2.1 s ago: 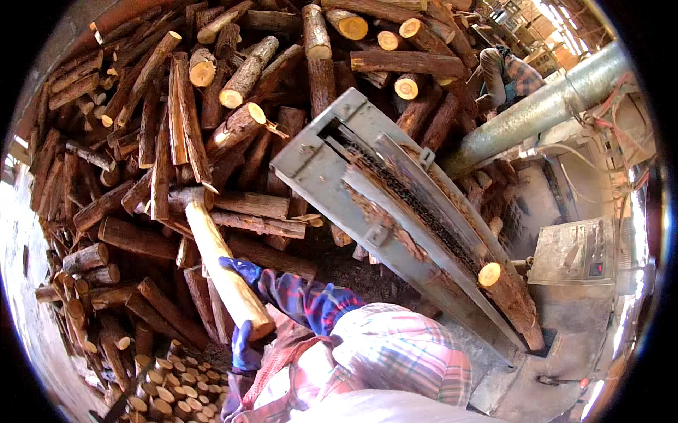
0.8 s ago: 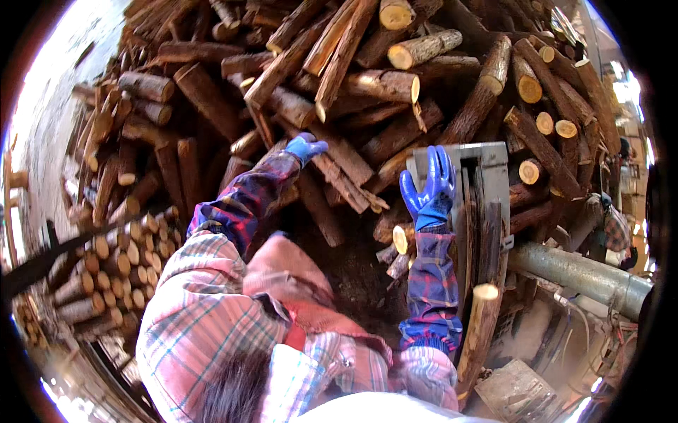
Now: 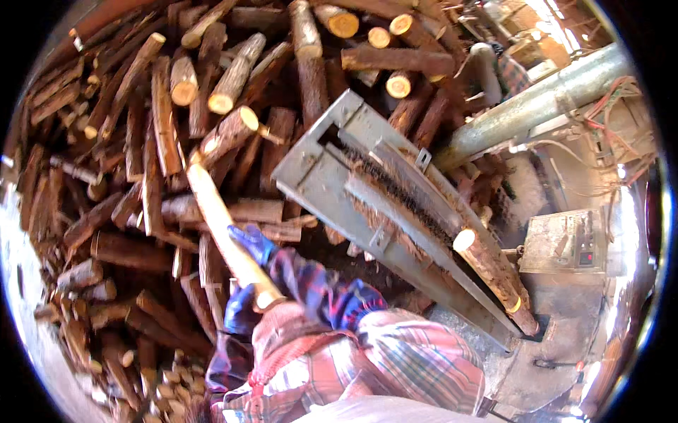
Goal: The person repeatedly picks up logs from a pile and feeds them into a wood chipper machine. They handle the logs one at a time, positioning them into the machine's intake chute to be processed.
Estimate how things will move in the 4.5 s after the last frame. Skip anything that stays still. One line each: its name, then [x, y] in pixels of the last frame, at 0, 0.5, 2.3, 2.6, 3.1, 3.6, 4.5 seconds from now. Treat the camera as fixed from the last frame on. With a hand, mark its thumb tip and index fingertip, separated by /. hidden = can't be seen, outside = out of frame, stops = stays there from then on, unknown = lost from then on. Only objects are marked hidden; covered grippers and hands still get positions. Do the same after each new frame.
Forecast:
slender partly peeled log: [228, 233] [434, 188] [468, 244] [468, 244] hidden hidden hidden
reddish peeled log: [164, 116] [164, 116] [238, 288] [308, 258] [373, 156] [449, 232] [449, 232]
log with stringy bark: [153, 180] [153, 180] [153, 180] [153, 180] [153, 180] [158, 138] [200, 268]
left hand: [250, 286]/[257, 271] [386, 289]/[370, 262] [246, 309]/[249, 296] [339, 300]/[321, 273] [296, 301]/[275, 283] [177, 188]/[161, 194] [239, 302]/[241, 289]
right hand: [230, 232]/[229, 234] [443, 213]/[448, 171] [226, 274]/[223, 281] [307, 259]/[297, 240] [390, 192]/[399, 154] [276, 196]/[281, 163] [217, 267]/[214, 266]

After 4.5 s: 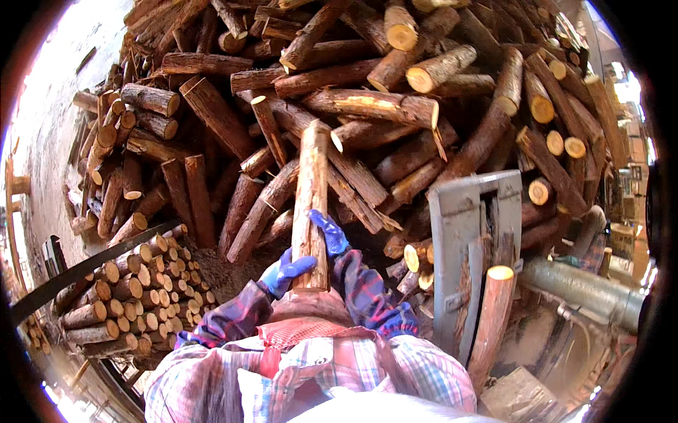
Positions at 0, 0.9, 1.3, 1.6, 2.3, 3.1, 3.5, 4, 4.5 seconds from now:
log with stringy bark: [311, 206] [544, 248] [499, 252] [498, 257] [499, 288] [499, 288] [499, 288] [499, 288] hidden
long brown bark strip: hidden [225, 235] [269, 306] hidden hidden hidden hidden hidden hidden
thick orange-brown log: [376, 105] [376, 105] [376, 105] [376, 105] [376, 105] [316, 156] [329, 219] [400, 291] [502, 255]
thin ragged bark strip: [439, 143] [439, 143] [439, 143] [439, 143] [439, 143] [325, 100] [262, 205] [399, 293] hidden
left hand: [315, 260]/[321, 248] [228, 324]/[222, 317] [270, 353]/[268, 350] [259, 333]/[257, 331] [332, 120]/[342, 140] [305, 140]/[324, 147] [296, 220]/[312, 222] [339, 218]/[351, 200] [401, 230]/[403, 229]
right hand: [318, 213]/[311, 207] [533, 227]/[561, 207] [482, 268]/[513, 243] [492, 276]/[518, 259] [424, 191]/[444, 171] [424, 187]/[440, 172] [350, 179]/[326, 169] [389, 318]/[396, 271] [491, 280]/[525, 262]

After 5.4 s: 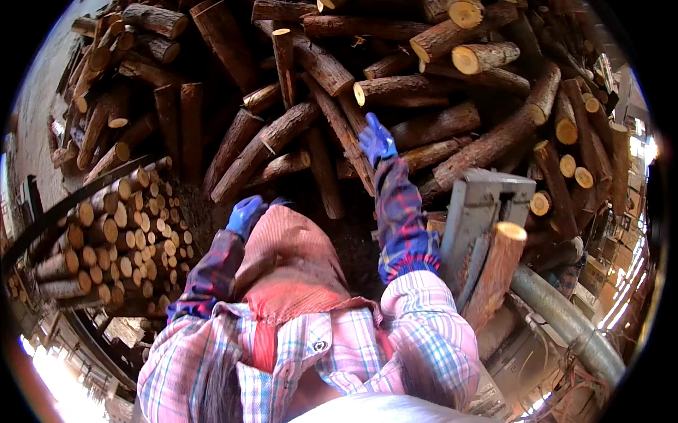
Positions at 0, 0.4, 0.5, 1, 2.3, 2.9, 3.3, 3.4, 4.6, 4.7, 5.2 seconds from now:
rough brown log: [408, 90] [397, 90] [417, 101] [342, 191] [482, 276] [482, 276] [482, 276] [482, 276] hidden hidden hidden
long thin reddish log: [339, 127] [339, 127] [339, 127] [339, 127] [339, 127] [339, 127] [350, 143] [356, 155] [496, 301] [515, 285] [499, 210]
left hand: [257, 198]/[261, 196] [217, 221]/[220, 224] [227, 191]/[230, 195] [339, 158]/[346, 163] [273, 232]/[274, 236] [268, 185]/[273, 191] [341, 120]/[338, 120] [345, 129]/[341, 122] [491, 289]/[498, 260] [466, 273]/[468, 256] [271, 210]/[273, 210]
right hand: [374, 121]/[367, 120] [390, 84]/[385, 91] [414, 100]/[405, 96] [342, 238]/[334, 229] [383, 261]/[404, 234] [338, 182]/[342, 181] [318, 222]/[321, 222] [324, 226]/[328, 223] [491, 301]/[503, 273] [512, 281]/[524, 265] [477, 263]/[500, 256]

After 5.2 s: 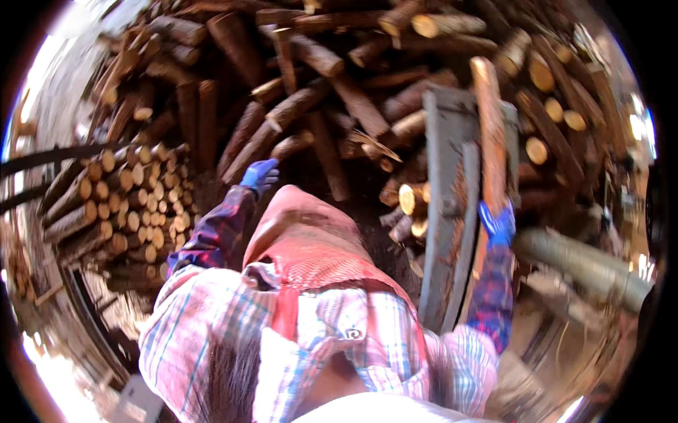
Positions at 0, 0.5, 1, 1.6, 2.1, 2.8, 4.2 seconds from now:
long thin reddish log: [490, 148] [477, 136] [477, 136] [477, 136] [477, 136] [477, 136] hidden
slim brown log: [286, 61] [286, 61] [279, 57] [251, 37] [422, 191] [484, 239] [467, 212]
left hand: [274, 158]/[276, 163] [288, 57]/[276, 55] [278, 50]/[268, 45] [254, 68]/[248, 42] [376, 230]/[378, 206] [414, 287]/[419, 261] [254, 220]/[256, 222]
right hand: [483, 208]/[506, 202] [424, 148]/[452, 127] [430, 146]/[457, 125] [303, 108]/[316, 103] [407, 191]/[426, 158] [468, 246]/[479, 227] [315, 151]/[326, 159]

